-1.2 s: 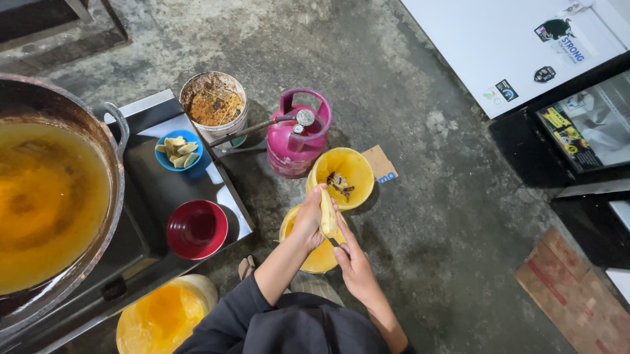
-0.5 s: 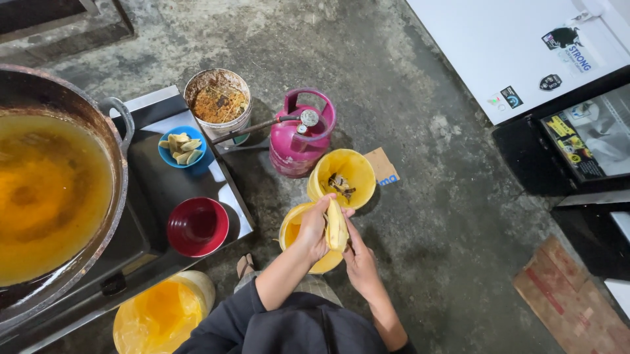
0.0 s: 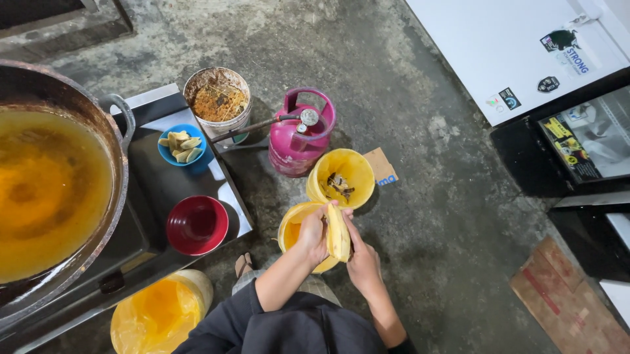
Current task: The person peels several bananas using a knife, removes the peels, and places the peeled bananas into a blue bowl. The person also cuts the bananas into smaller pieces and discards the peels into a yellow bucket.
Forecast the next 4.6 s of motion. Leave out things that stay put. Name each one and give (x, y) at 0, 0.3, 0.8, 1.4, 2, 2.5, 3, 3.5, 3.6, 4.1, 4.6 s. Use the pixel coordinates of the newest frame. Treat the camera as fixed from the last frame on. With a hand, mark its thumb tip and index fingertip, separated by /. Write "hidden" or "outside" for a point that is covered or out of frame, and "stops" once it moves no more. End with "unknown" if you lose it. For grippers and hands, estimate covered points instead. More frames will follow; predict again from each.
peeled banana: (338, 232) (333, 234) (320, 235) (305, 230) (297, 229) (288, 227) (260, 212) (207, 162) (201, 155) (191, 144) (194, 148)
wooden-handled knife: (349, 249) (349, 250) (350, 252) (340, 229) (316, 246) (307, 248) (304, 238) (227, 172) (222, 163) (207, 150) (209, 146)
left hand: (328, 207)/(336, 203) (316, 204)/(331, 206) (331, 213)/(324, 208) (302, 199)/(318, 196) (298, 200)/(317, 189) (277, 193)/(307, 190) (243, 187)/(255, 182) (193, 150)/(194, 145) (186, 145)/(183, 138) (178, 141)/(174, 148) (173, 153)/(162, 153)
right hand: (346, 247)/(346, 215) (342, 248)/(340, 213) (334, 240)/(329, 217) (343, 233)/(343, 227) (319, 246)/(315, 249) (305, 243)/(305, 249) (284, 225)/(291, 230) (206, 173)/(213, 170) (200, 166)/(207, 160) (182, 150)/(190, 146) (194, 143)/(201, 147)

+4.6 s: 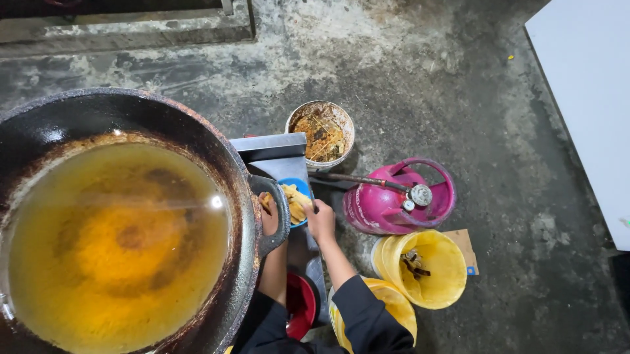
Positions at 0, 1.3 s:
peeled banana: (296, 203) (282, 200)
wooden-handled knife: (316, 211) outside
left hand: (272, 199)/(261, 193) outside
right hand: (303, 204)/(306, 208) outside

